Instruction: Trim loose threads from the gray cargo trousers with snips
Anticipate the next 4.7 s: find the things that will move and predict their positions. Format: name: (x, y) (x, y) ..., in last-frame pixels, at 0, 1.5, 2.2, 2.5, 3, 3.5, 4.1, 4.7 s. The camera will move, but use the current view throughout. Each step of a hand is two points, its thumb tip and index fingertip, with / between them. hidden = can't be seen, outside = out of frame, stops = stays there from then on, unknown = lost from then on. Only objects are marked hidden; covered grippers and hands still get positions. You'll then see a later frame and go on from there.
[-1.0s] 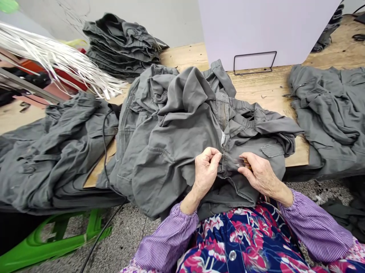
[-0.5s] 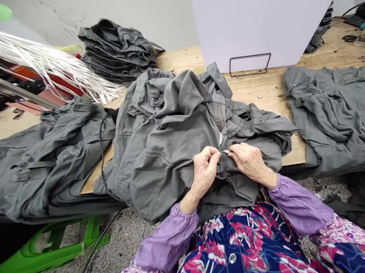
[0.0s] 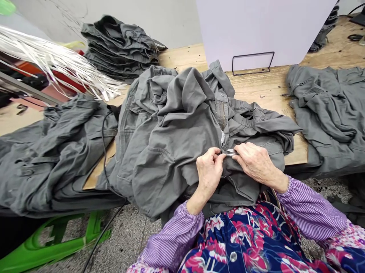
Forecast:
gray cargo trousers: (197, 144) (195, 145) (189, 146) (188, 147) (187, 148) (193, 153) (207, 152) (212, 154)
small thread snips: (232, 152) (238, 141) (232, 149) (232, 149) (229, 153) (246, 118) (279, 127) (287, 142)
left hand: (223, 154)/(222, 156) (222, 145)/(214, 140) (218, 144)/(209, 141) (219, 145)/(209, 141) (219, 145)/(209, 141) (224, 149)/(225, 146) (210, 154)/(216, 159) (223, 118)/(234, 108)
right hand: (234, 157)/(237, 157) (229, 142)/(234, 148) (233, 152)/(233, 150) (233, 153)/(233, 152) (231, 154)/(232, 156) (236, 119)/(240, 114) (265, 130)/(267, 131) (271, 145)/(271, 145)

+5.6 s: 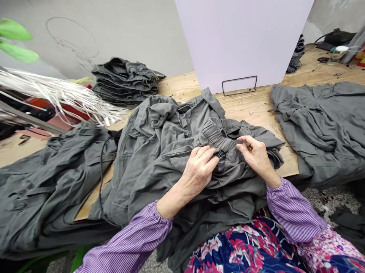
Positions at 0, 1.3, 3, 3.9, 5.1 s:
gray cargo trousers: (197, 176) (200, 181) (195, 183) (187, 187) (188, 188)
small thread snips: (246, 146) (237, 154) (262, 176) (230, 184) (237, 189)
left hand: (212, 161)/(219, 160) (229, 154)/(227, 138) (227, 185)/(226, 193) (223, 188)/(220, 194) (222, 187)/(221, 190)
right hand: (237, 145)/(236, 144) (242, 157)/(244, 157) (243, 172)/(245, 173) (230, 190)/(230, 183) (236, 198)/(235, 190)

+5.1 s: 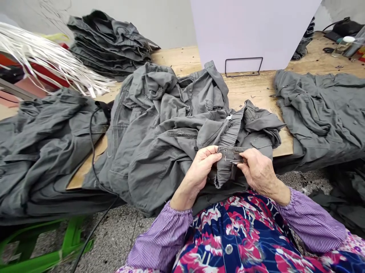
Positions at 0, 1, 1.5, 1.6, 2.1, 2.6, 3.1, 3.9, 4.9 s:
gray cargo trousers: (191, 155) (193, 156) (192, 152) (193, 152) (196, 154) (195, 150) (197, 145) (195, 150) (198, 148)
small thread snips: (238, 159) (253, 142) (235, 163) (245, 159) (275, 148) (272, 141) (271, 141) (257, 124) (290, 137)
left hand: (226, 155)/(224, 158) (227, 157)/(224, 159) (222, 153)/(222, 155) (224, 158)/(225, 162) (252, 185)/(246, 189) (252, 141)/(253, 144) (252, 133)/(254, 135) (240, 196)/(228, 186) (257, 138)/(257, 135)
right hand: (237, 166)/(237, 160) (251, 146)/(250, 144) (239, 165)/(237, 164) (247, 162)/(245, 160) (272, 148)/(270, 140) (267, 141)/(264, 141) (264, 140)/(262, 139) (258, 122)/(258, 126) (282, 136)/(285, 135)

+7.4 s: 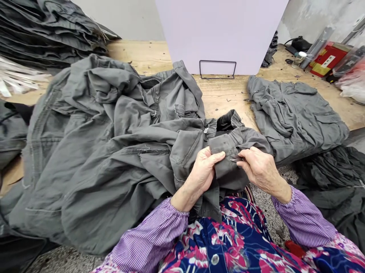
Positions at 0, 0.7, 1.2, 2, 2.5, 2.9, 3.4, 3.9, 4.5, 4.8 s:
gray cargo trousers: (165, 167) (169, 165) (173, 161) (188, 153) (168, 160) (170, 155) (175, 152) (172, 163) (166, 168) (164, 168)
small thread snips: (238, 159) (257, 156) (247, 160) (254, 165) (239, 169) (238, 168) (255, 167) (251, 162) (236, 169) (224, 163)
left hand: (229, 155)/(229, 150) (226, 170)/(237, 163) (234, 171)/(239, 169) (239, 168)/(235, 163) (231, 157)/(225, 143) (234, 151)/(239, 145) (236, 146)/(237, 152) (219, 171)/(222, 178) (204, 173)/(207, 173) (204, 168)/(208, 172)
right hand: (239, 164)/(238, 162) (253, 160)/(251, 155) (245, 161)/(241, 158) (246, 165)/(244, 164) (235, 167)/(232, 166) (235, 166)/(232, 166) (247, 164)/(244, 165) (249, 167)/(246, 161) (236, 172)/(234, 169) (227, 171)/(230, 168)

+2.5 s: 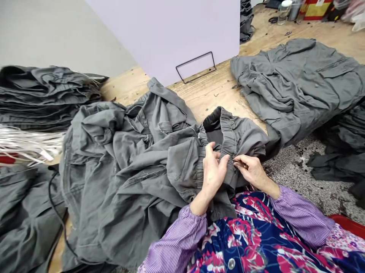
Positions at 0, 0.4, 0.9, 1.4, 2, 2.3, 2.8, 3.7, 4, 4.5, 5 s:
gray cargo trousers: (165, 180) (167, 174) (165, 173) (153, 191) (166, 187) (162, 190) (157, 195) (157, 195) (164, 189) stops
small thread snips: (241, 165) (241, 164) (253, 162) (241, 161) (234, 168) (219, 167) (221, 161) (200, 156) (210, 152) (232, 187) (234, 180)
left hand: (227, 157)/(218, 144) (230, 149)/(233, 141) (226, 146)/(229, 152) (202, 186)/(205, 193) (203, 182)/(208, 180) (200, 179)/(206, 180) (178, 208)/(181, 217) (159, 202)/(163, 214) (155, 248)/(156, 253) (208, 178)/(202, 165) (217, 170)/(216, 169)
right hand: (235, 164)/(232, 164) (236, 163)/(234, 164) (243, 161)/(242, 161) (239, 168)/(235, 161) (235, 172)/(233, 168) (222, 175)/(226, 170) (223, 166)/(229, 162) (203, 158)/(208, 158) (208, 160)/(210, 154) (228, 197)/(228, 186) (229, 179)/(226, 177)

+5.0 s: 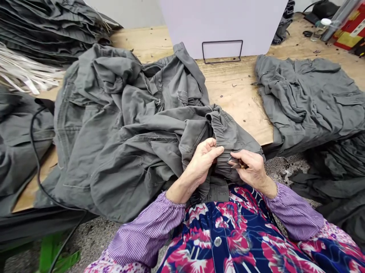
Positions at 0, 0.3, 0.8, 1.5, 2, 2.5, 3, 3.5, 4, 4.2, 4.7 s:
small thread snips: (238, 163) (248, 155) (255, 161) (253, 156) (271, 172) (258, 167) (248, 162) (253, 162) (278, 162) (263, 160) (246, 157)
left hand: (228, 148)/(226, 148) (230, 150)/(226, 146) (229, 145)/(228, 140) (231, 147)/(229, 144) (229, 144)/(226, 143) (232, 159)/(231, 146) (237, 163)/(234, 151) (238, 161)/(233, 149) (236, 159)/(231, 149) (234, 158)/(229, 148) (237, 159)/(232, 149)
right hand: (234, 161)/(230, 158) (238, 156)/(241, 162) (250, 167)/(247, 157) (247, 162)/(245, 154) (259, 175)/(265, 183) (251, 171)/(249, 161) (244, 158)/(242, 161) (246, 160)/(244, 161) (255, 164)/(262, 173) (253, 165)/(254, 161) (248, 160)/(248, 160)

